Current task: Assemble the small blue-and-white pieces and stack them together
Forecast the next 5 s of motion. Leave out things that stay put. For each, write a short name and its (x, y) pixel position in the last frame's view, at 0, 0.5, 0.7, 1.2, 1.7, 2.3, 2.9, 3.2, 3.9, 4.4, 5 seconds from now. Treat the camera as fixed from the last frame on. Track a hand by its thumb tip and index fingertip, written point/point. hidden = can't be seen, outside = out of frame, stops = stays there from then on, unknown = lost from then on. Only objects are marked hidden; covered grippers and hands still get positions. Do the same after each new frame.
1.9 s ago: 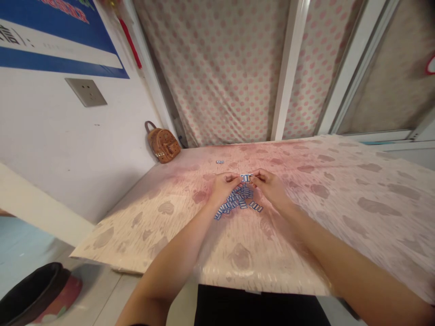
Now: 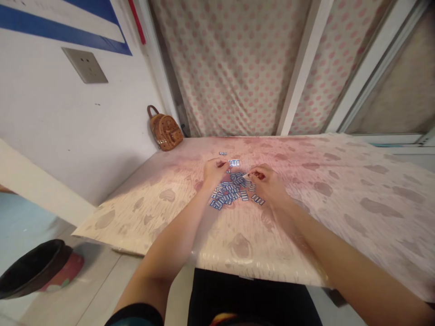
stack of blue-and-white pieces: (235, 163) (226, 164) (238, 167) (250, 171) (250, 172) (247, 177) (250, 176) (251, 177) (251, 172) stops
small blue-and-white piece: hidden hidden hidden hidden (214, 173) (242, 176) hidden hidden hidden hidden hidden
left hand: (230, 163)/(231, 164) (222, 164)/(223, 166) (234, 166)/(233, 168) (219, 187)/(217, 181) (216, 173)/(213, 170) (248, 180)/(241, 174) (245, 178)/(244, 178) (247, 177)/(245, 178) (250, 169)/(248, 173) stops

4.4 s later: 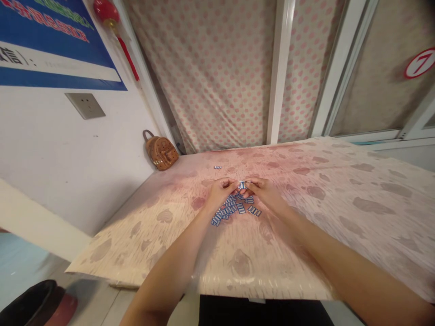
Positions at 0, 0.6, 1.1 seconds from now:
right hand: (243, 184)/(243, 188) (244, 180)/(245, 187) (243, 188)/(241, 174)

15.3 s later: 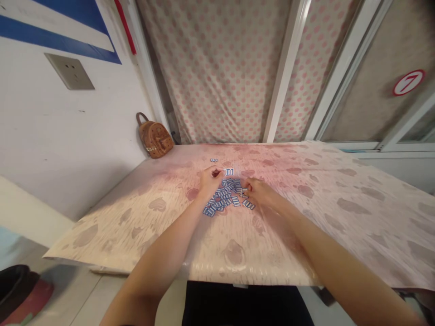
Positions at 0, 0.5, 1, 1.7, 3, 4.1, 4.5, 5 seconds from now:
stack of blue-and-white pieces: (229, 172) (232, 173) (235, 175) (241, 176) (229, 170) stops
small blue-and-white piece: (244, 192) (246, 190) (243, 176) hidden hidden hidden hidden hidden
left hand: (224, 172)/(225, 174) (225, 173)/(227, 175) (231, 174)/(231, 177) (237, 176)/(236, 178) (226, 171)/(226, 172) stops
right hand: (248, 192)/(245, 190) (245, 193)/(244, 192) (248, 176)/(248, 181) (246, 178)/(248, 184) (244, 189)/(242, 186) (241, 196)/(247, 195) (244, 187)/(245, 187) (242, 185)/(239, 184)

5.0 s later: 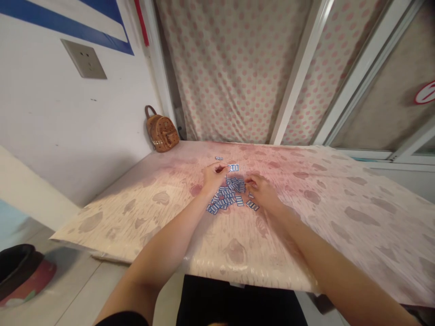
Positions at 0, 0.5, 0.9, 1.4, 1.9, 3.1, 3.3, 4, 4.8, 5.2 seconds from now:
stack of blue-and-white pieces: (234, 168) (233, 165) (235, 168) (244, 175) (244, 175) (244, 174) (244, 175) (237, 172) (219, 161) hidden
small blue-and-white piece: hidden hidden (239, 181) (248, 175) hidden hidden hidden hidden hidden hidden
left hand: (229, 168)/(230, 169) (227, 165)/(228, 167) (230, 167)/(231, 169) (241, 174)/(239, 176) (244, 175)/(241, 177) (240, 173)/(239, 175) (241, 175)/(239, 176) (232, 173)/(230, 174) (219, 162)/(212, 160) unknown
right hand: (247, 185)/(244, 184) (233, 186)/(233, 182) (241, 180)/(242, 184) (252, 176)/(253, 181) (250, 177)/(253, 182) (248, 176)/(246, 175) (248, 177)/(249, 183) (250, 175)/(248, 180) (273, 177)/(270, 187) (271, 178)/(268, 188)

